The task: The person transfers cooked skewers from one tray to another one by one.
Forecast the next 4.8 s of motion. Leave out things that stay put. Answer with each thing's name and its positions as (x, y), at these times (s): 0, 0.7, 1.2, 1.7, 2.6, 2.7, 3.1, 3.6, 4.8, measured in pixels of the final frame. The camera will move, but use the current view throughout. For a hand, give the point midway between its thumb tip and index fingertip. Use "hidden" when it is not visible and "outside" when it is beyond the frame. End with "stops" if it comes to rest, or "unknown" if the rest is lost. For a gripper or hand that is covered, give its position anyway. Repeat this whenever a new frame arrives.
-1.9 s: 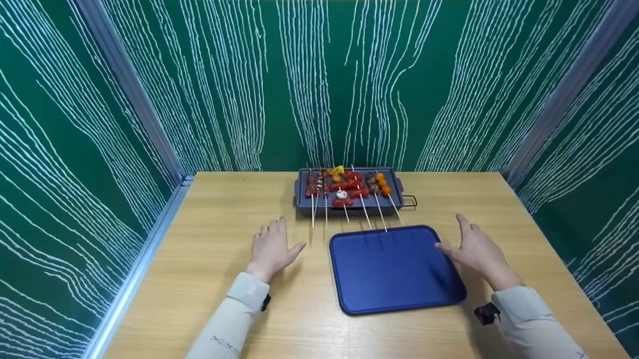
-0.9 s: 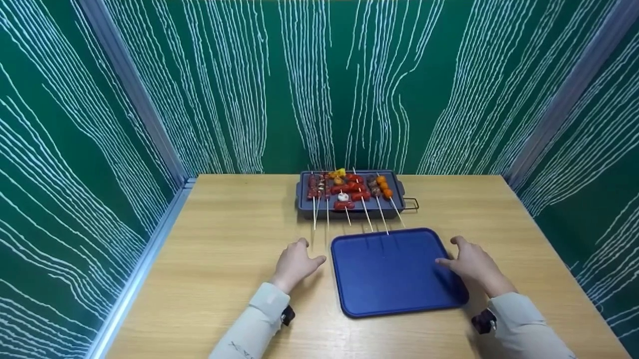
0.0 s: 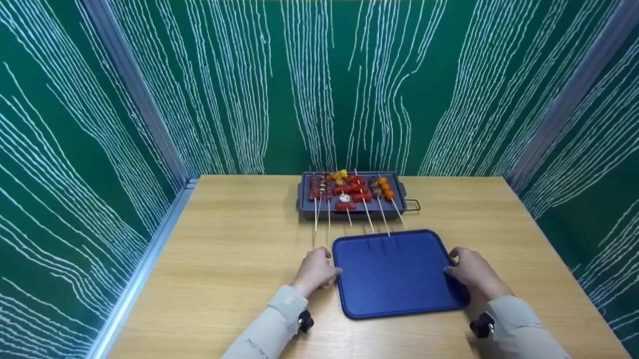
blue plastic tray: (398, 273) (398, 273) (398, 273) (396, 274) (385, 273) (382, 273) (370, 273) (358, 273) (355, 273)
left hand: (348, 262) (346, 268) (347, 267) (347, 265) (336, 262) (335, 262) (324, 261) (313, 259) (309, 259)

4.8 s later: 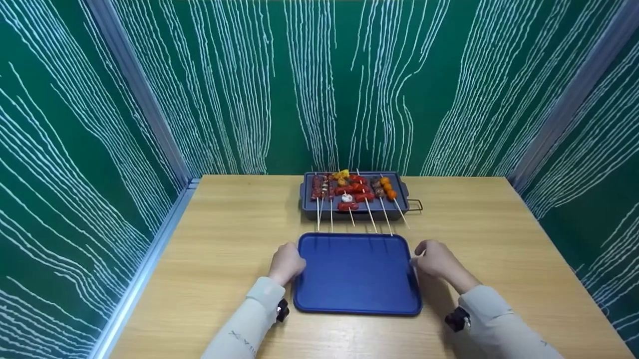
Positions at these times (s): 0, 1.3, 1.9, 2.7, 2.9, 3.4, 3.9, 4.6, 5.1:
right hand: (428, 257) (422, 218) (417, 205) (415, 208) (413, 210) (408, 211) (405, 211) (406, 216) (403, 219)

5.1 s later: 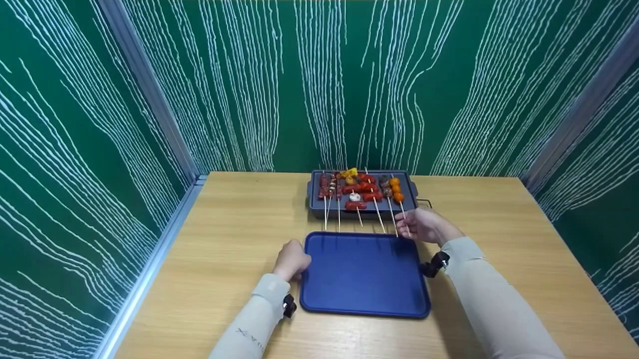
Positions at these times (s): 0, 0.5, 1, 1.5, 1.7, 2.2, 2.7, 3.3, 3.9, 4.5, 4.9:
skewer with three orange balls: (398, 196) (401, 196) (404, 192) (404, 191) (405, 190) (408, 190) (411, 193) (413, 204) (415, 219) (417, 239) (413, 251)
right hand: (412, 219) (415, 218) (418, 215) (419, 213) (420, 214) (425, 217) (428, 221) (429, 232) (430, 249) (431, 272) (430, 285)

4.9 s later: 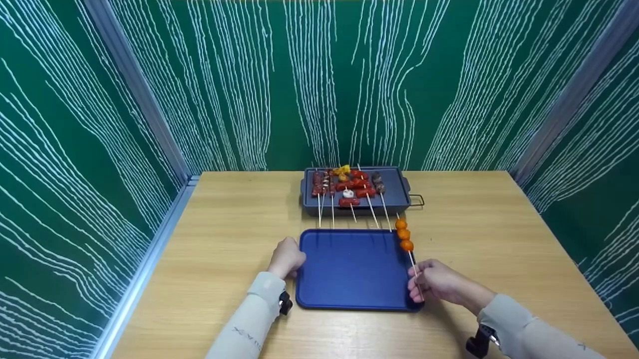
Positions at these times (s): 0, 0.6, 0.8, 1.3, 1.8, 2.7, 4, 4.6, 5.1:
skewer with three orange balls: (406, 245) (405, 256) stops
right hand: (423, 278) (422, 287) (420, 287) (421, 283) (421, 285) (426, 274) (414, 224) (407, 214) (406, 212)

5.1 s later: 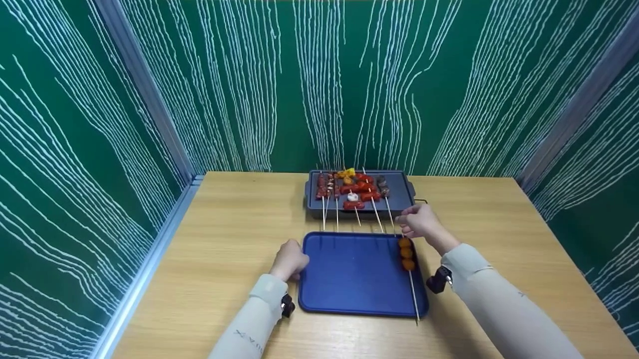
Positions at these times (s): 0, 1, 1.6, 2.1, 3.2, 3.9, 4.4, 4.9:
brown meat skewer: (384, 191) (384, 191) (384, 191) (385, 192) (387, 186) (389, 185) (392, 185) (397, 186)

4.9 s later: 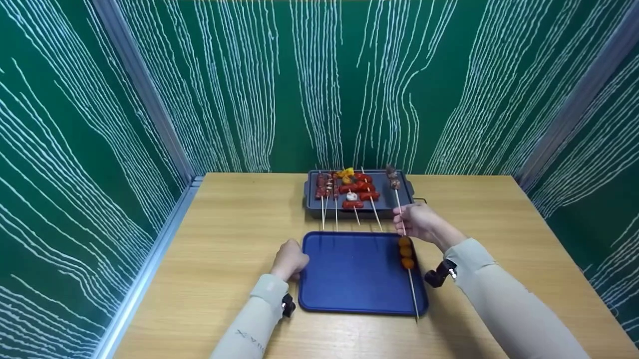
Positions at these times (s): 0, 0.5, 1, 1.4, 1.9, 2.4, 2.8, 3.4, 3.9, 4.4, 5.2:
brown meat skewer: (395, 184) (397, 188) (403, 196) (403, 204) (404, 212) (402, 219) (401, 231) (397, 248) (396, 254) (395, 256) (391, 259)
right hand: (409, 212) (412, 219) (416, 227) (417, 237) (416, 246) (416, 258) (415, 268) (414, 285) (413, 288) (412, 292) (415, 294)

